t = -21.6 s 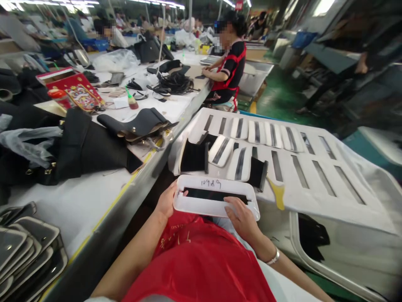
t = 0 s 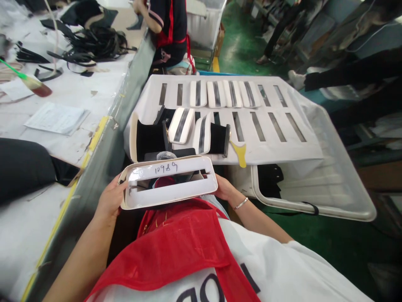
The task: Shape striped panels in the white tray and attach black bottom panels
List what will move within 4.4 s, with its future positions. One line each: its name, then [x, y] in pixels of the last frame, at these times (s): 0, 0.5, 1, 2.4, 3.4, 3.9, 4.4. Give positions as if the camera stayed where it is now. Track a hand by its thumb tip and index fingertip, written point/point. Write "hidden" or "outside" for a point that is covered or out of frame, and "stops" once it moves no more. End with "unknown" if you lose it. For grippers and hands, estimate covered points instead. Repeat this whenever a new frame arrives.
black bag body with cream lining: [166, 159] [168, 160] [167, 161] [172, 159] [172, 190] [170, 199] [165, 195]
left hand: [133, 181]/[129, 171] [137, 184]/[132, 172] [132, 181]/[130, 175] [137, 185]/[131, 168] [198, 148]/[199, 150] [204, 152]/[204, 156] [202, 154]/[199, 155]

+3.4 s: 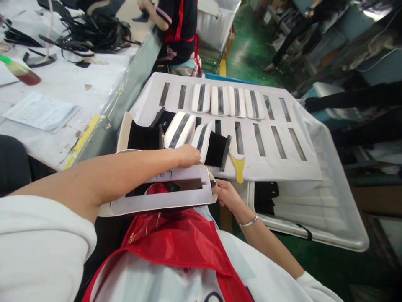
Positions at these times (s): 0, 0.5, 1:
white slotted shaping tray: [165, 191] [163, 202] [157, 200]
black bag body with cream lining: [160, 208] [157, 219] [151, 216]
left hand: [194, 162]/[194, 164] [200, 169]/[199, 172] [197, 171]/[194, 171]
right hand: [212, 192]/[211, 193] [213, 203]/[208, 201] [213, 202]/[204, 190]

